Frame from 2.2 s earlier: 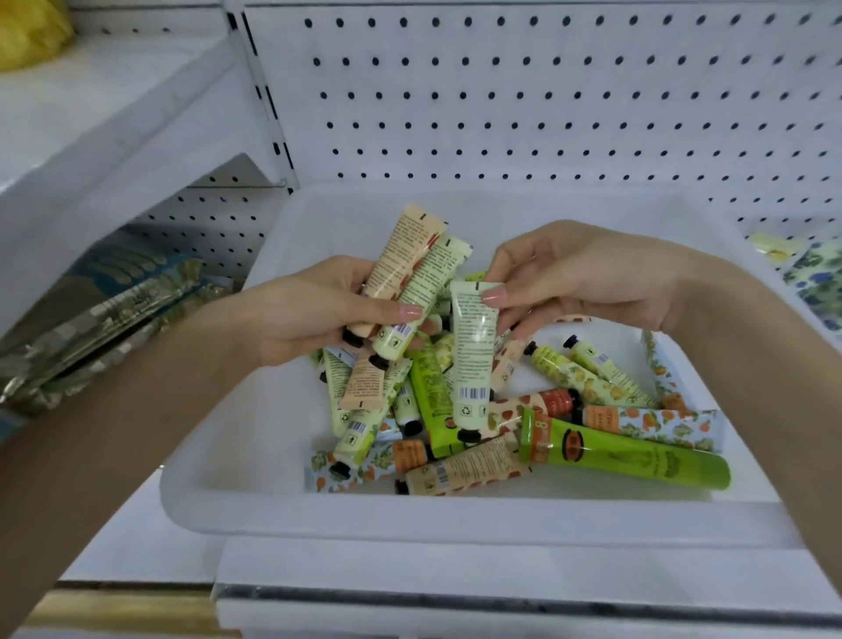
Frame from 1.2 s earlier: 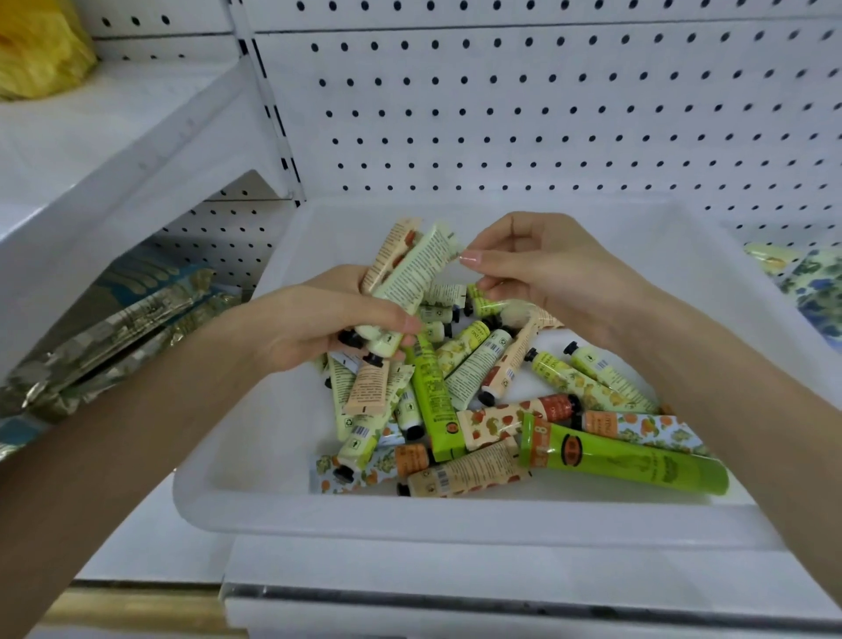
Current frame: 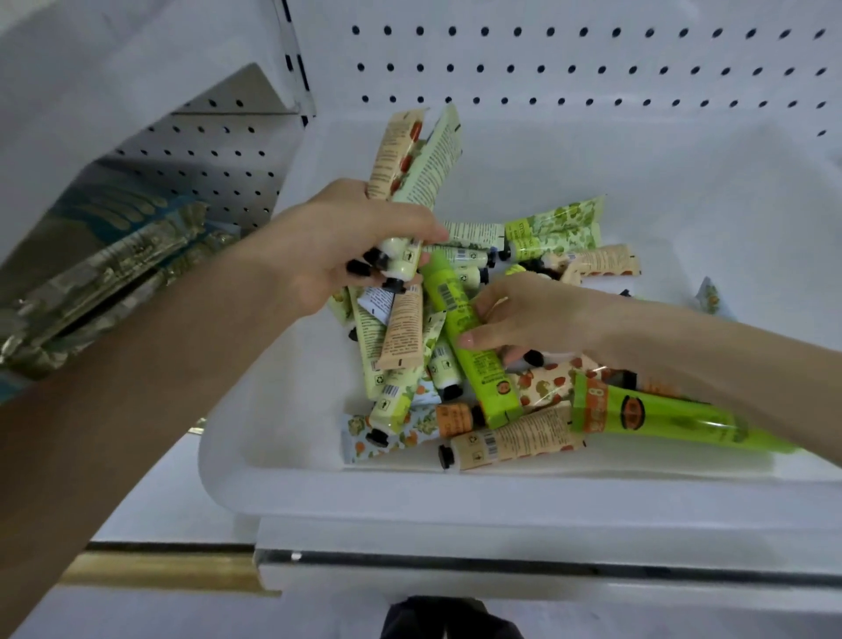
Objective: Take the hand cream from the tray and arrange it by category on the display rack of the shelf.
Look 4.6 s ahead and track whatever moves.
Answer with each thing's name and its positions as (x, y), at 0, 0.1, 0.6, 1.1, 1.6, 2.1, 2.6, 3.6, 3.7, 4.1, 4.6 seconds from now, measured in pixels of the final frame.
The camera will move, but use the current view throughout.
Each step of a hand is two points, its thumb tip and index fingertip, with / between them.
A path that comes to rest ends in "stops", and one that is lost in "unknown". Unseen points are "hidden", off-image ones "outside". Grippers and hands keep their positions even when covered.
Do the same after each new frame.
peach hand cream tube with red fruit print: (392, 165) (394, 159) (543, 105) outside outside outside outside outside outside outside outside
pale hand cream tube with blueberry print: (422, 191) (426, 188) (581, 147) outside outside outside outside outside outside outside outside
large lime green tube: (470, 337) (487, 325) outside hidden outside outside outside outside outside outside outside
left hand: (450, 236)/(436, 219) (452, 233)/(440, 216) (609, 226)/(572, 174) outside outside outside outside outside outside outside outside
right hand: (447, 336)/(466, 317) (459, 318)/(470, 307) outside/(841, 239) unknown

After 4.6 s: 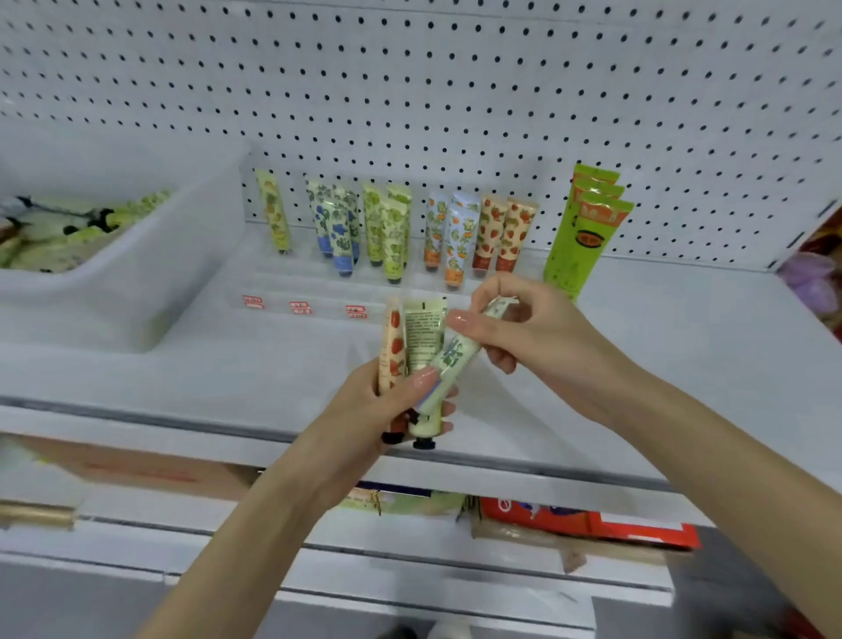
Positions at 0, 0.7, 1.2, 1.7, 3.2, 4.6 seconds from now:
peach hand cream tube with red fruit print: (393, 365) (309, 513) (192, 362) (217, 294) (203, 293) (222, 297)
pale green hand cream tube with leaf print: (424, 348) (336, 545) (196, 373) (215, 297) (203, 296) (237, 293)
pale hand cream tube with blueberry print: (457, 356) (419, 471) (310, 299) (299, 233) (336, 233) (339, 234)
left hand: (436, 374)/(450, 366) (412, 572)/(401, 532) (224, 372)/(245, 363) (237, 314)/(244, 300) (227, 310)/(242, 298) (240, 309)/(277, 304)
right hand: (441, 318)/(464, 318) (434, 441)/(429, 449) (309, 272)/(318, 263) (284, 200)/(296, 202) (302, 186)/(318, 190) (276, 258)/(275, 276)

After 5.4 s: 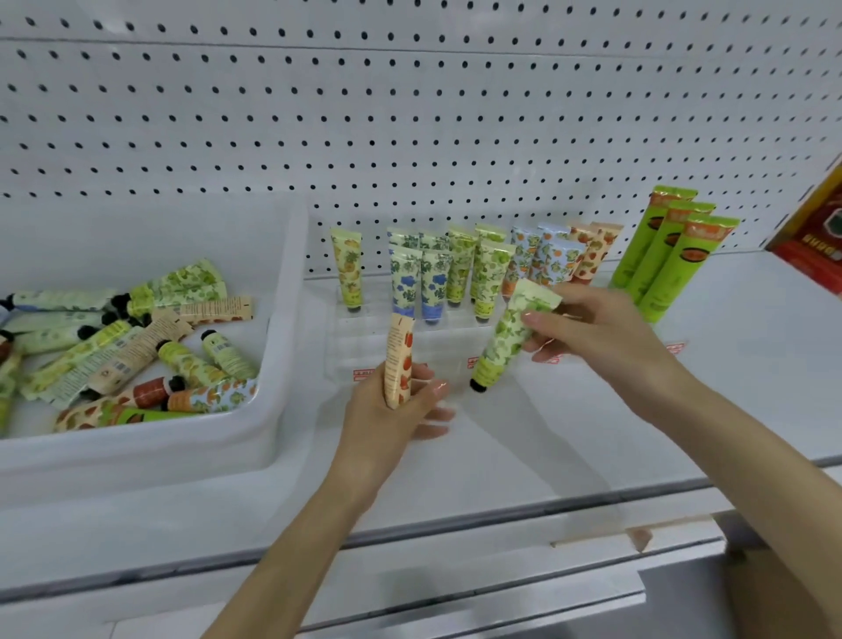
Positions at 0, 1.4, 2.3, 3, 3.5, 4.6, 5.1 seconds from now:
peach hand cream tube with red fruit print: (399, 364) (409, 361) (409, 362) (532, 353) (620, 326) (588, 267) (580, 274)
pale green hand cream tube with leaf print: (510, 335) (492, 283) stops
left hand: (442, 381)/(435, 373) (412, 363)/(426, 365) (414, 365)/(426, 366) (535, 371)/(543, 358) (614, 334)/(618, 319) (575, 355)/(537, 338) (572, 354)/(536, 339)
right hand: (522, 316)/(518, 319) (475, 231)/(481, 236) (469, 249)/(476, 233) (546, 324)/(540, 337) (639, 280)/(612, 295) (609, 242)/(601, 246) (589, 261)/(587, 257)

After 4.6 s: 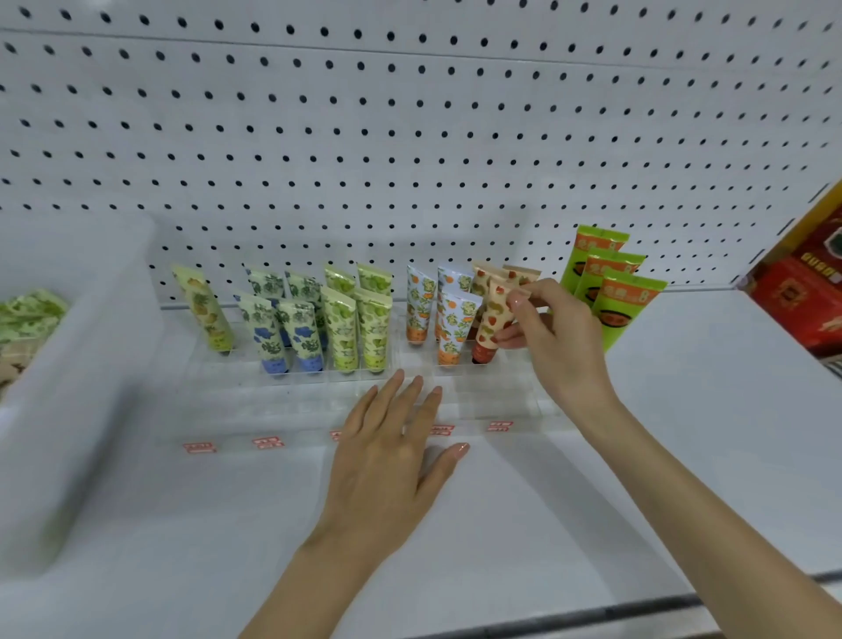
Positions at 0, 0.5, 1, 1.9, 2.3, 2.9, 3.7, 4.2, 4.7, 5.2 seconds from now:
peach hand cream tube with red fruit print: (493, 319) (488, 325) (487, 327) (440, 362) (440, 362) hidden hidden hidden hidden hidden
left hand: (458, 435)/(433, 398) (455, 434)/(432, 400) (451, 426)/(432, 395) outside/(155, 599) outside outside outside outside outside outside
right hand: (516, 292)/(507, 296) (495, 311)/(495, 306) (494, 319)/(502, 312) (264, 562)/(298, 444) outside outside outside outside outside outside

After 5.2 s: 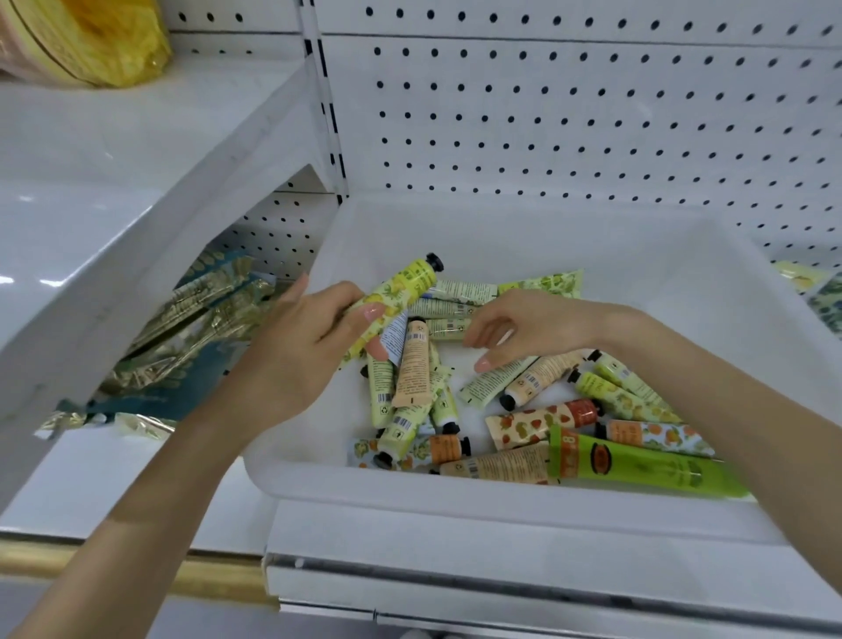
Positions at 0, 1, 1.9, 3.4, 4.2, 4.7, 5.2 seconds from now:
yellow-green hand cream tube: (388, 302) (473, 272) (465, 277) (450, 305) (433, 289) (461, 316) (457, 281)
pale hand cream tube with blueberry print: (497, 378) (504, 374) (526, 262) (489, 306) (471, 286) (484, 340) (469, 322)
peach hand cream tube with red fruit print: (539, 377) (539, 377) (539, 377) (534, 383) (530, 340) (516, 319) (489, 279)
left hand: (377, 293)/(366, 326) (470, 260)/(476, 273) (473, 278)/(486, 282) (490, 319)/(503, 305) (474, 297)/(483, 290) (519, 320)/(523, 322) (509, 325)/(505, 315)
right hand: (472, 365)/(462, 346) (489, 361)/(494, 361) (522, 266)/(508, 255) (535, 387)/(526, 372) (537, 337)/(517, 332) (526, 310)/(523, 288) (515, 261)/(519, 260)

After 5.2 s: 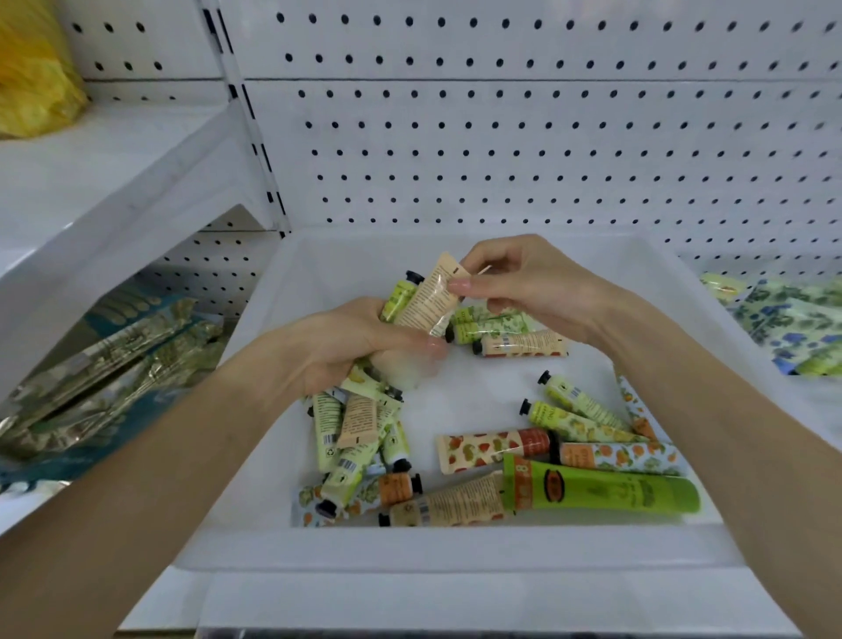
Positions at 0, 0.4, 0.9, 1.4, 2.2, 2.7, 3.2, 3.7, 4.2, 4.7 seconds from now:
yellow-green hand cream tube: (392, 314) (364, 301) (367, 298) (369, 294) (555, 271) (826, 261) outside outside outside outside
pale hand cream tube with blueberry print: (404, 355) (394, 342) (397, 342) (399, 340) (607, 314) outside outside outside outside outside
peach hand cream tube with red fruit print: (425, 310) (395, 297) (396, 296) (397, 293) (628, 274) outside outside outside outside outside
pale green hand cream tube with leaf print: (489, 327) (486, 328) (477, 350) (495, 327) outside outside outside outside outside outside
left hand: (447, 355)/(447, 344) (436, 330)/(420, 332) (434, 327)/(421, 326) (433, 323)/(424, 320) (676, 303)/(622, 295) outside outside outside outside outside
right hand: (449, 290)/(454, 289) (482, 333)/(479, 317) (463, 346)/(469, 346) (471, 316)/(485, 317) outside outside outside outside outside outside

